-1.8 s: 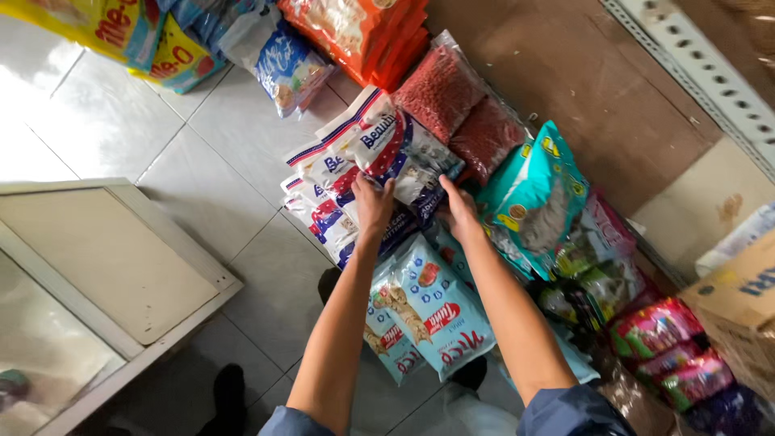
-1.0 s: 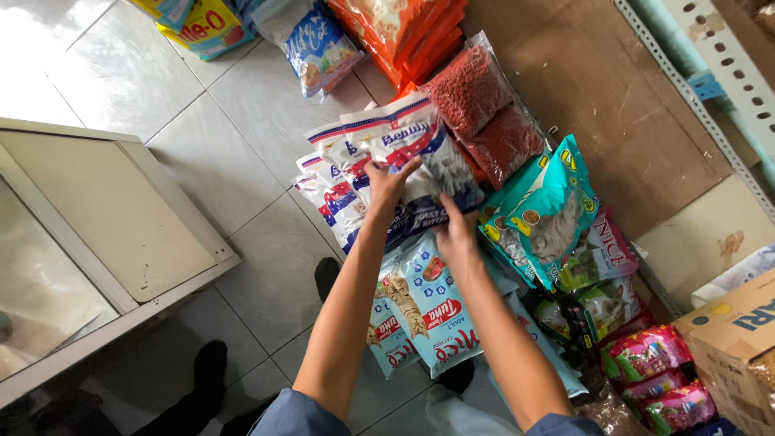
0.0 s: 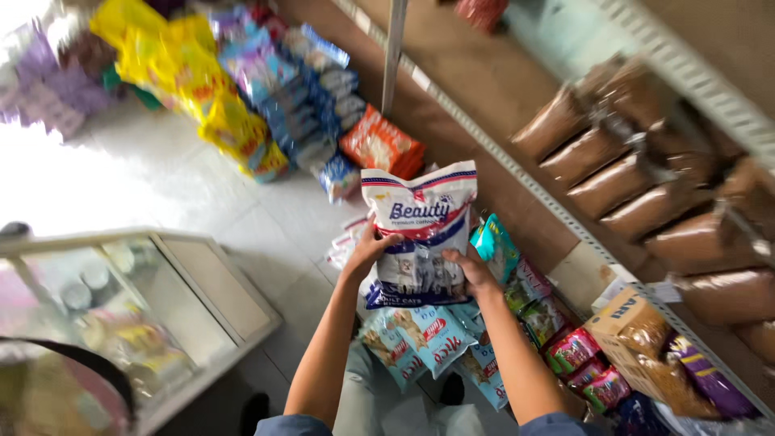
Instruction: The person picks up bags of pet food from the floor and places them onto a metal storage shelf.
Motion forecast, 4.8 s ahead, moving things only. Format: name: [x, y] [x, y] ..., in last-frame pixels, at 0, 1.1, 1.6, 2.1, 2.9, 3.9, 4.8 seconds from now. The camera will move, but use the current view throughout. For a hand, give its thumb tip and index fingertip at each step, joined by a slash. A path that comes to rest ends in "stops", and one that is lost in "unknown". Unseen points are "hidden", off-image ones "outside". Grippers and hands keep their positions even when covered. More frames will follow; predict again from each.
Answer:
white and navy Beauty cat food bag: [418, 237] outside hidden hidden hidden hidden hidden
left hand: [415, 238]/[389, 208] outside unknown
right hand: [437, 248]/[441, 229] outside unknown

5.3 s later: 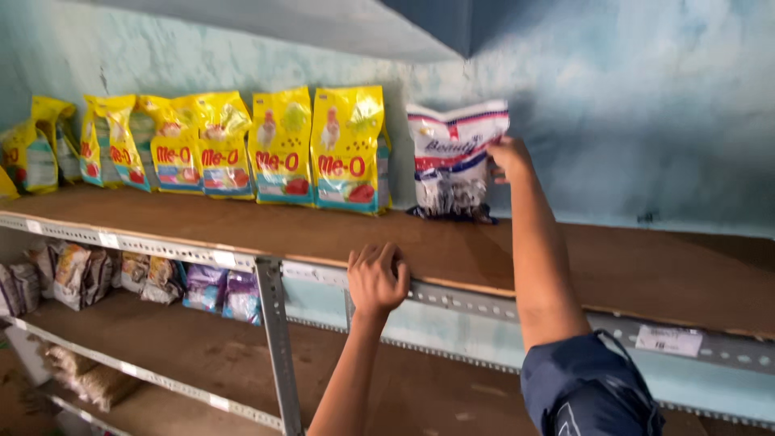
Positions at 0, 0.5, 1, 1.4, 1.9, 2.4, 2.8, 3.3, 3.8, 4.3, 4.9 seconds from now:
left hand: [403, 267]/[398, 269] [398, 268]/[395, 268] [399, 270]/[396, 271] [398, 267]/[395, 269] [403, 260]/[399, 262] [407, 288]/[394, 267] outside outside outside outside outside
right hand: [483, 145]/[492, 143] [488, 149]/[493, 146] [504, 139]/[511, 141] [483, 163]/[502, 159] [488, 206]/[508, 190] [477, 291]/[489, 273] [459, 419]/[463, 378] outside outside outside outside

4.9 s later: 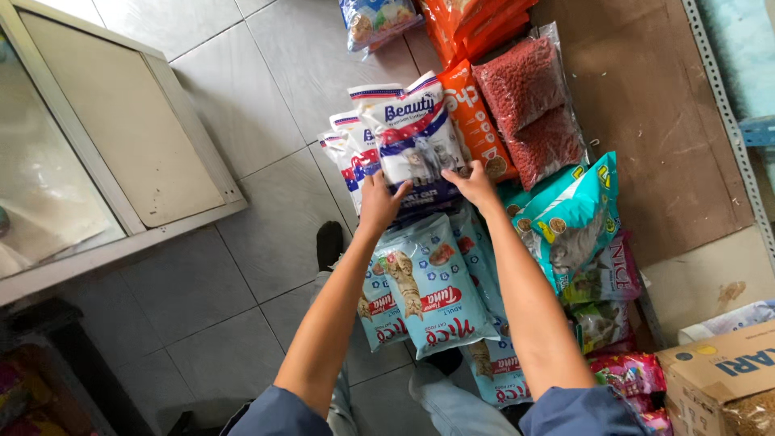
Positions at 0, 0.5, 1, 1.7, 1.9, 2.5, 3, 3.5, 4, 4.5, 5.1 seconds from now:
white and navy Beauty cat food bag: [415, 145] [429, 180] [427, 191] hidden hidden hidden hidden hidden hidden hidden hidden
left hand: [420, 180]/[389, 171] [415, 207]/[400, 180] [399, 182]/[398, 215] unknown
right hand: [432, 170]/[461, 164] [447, 176]/[442, 198] [437, 223]/[478, 183] unknown

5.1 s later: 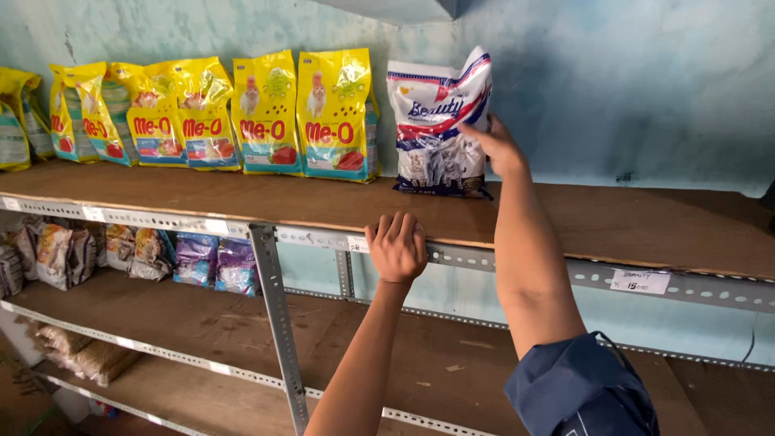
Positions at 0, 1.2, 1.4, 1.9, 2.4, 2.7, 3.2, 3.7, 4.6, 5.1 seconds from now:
right hand: [445, 118]/[472, 105] [471, 57]/[482, 65] [483, 55]/[492, 51] [485, 108]/[497, 116] [478, 147]/[481, 144] [490, 146]/[490, 146] [479, 160]/[479, 156] [478, 174]/[479, 173] [490, 114]/[493, 115] [500, 110]/[499, 110]

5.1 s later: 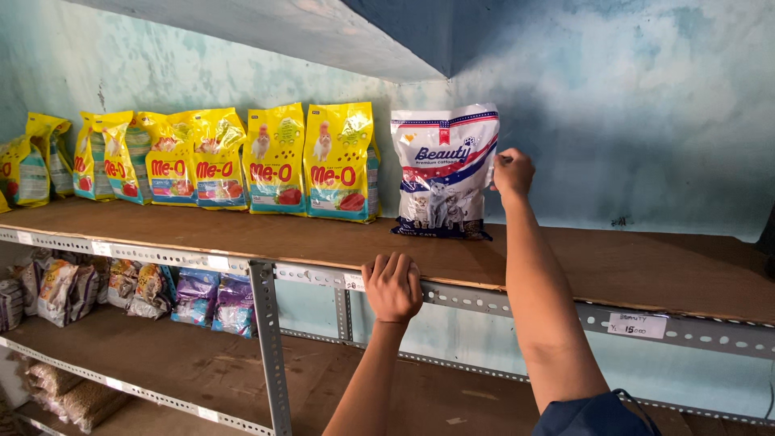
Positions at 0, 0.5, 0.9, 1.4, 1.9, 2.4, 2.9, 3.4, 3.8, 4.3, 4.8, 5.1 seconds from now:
white and navy Beauty cat food bag: [442, 172] [445, 173] [444, 174] [445, 175] [440, 273] stops
left hand: [412, 265]/[414, 275] [414, 266]/[415, 276] [415, 266]/[416, 276] [417, 263]/[417, 272] [421, 278]/[416, 279] [432, 404]/[420, 371] outside outside outside outside outside outside
right hand: [495, 158]/[494, 158] [486, 187]/[485, 187] [482, 201]/[484, 196] [488, 209]/[488, 217] [497, 270]/[510, 276] [517, 402]/[519, 350] outside outside outside outside outside outside

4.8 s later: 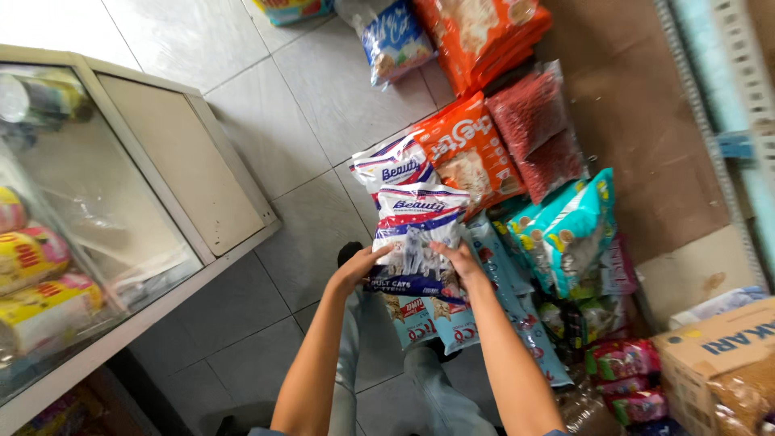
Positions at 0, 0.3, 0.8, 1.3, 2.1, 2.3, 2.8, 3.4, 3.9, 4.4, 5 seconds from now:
white and navy Beauty cat food bag: [418, 240] [450, 264] [686, 397] hidden hidden hidden hidden hidden hidden hidden hidden
left hand: [400, 249]/[381, 252] [446, 266]/[426, 230] outside/[656, 302] unknown
right hand: [424, 241]/[436, 231] [453, 280]/[472, 243] outside/[751, 345] unknown

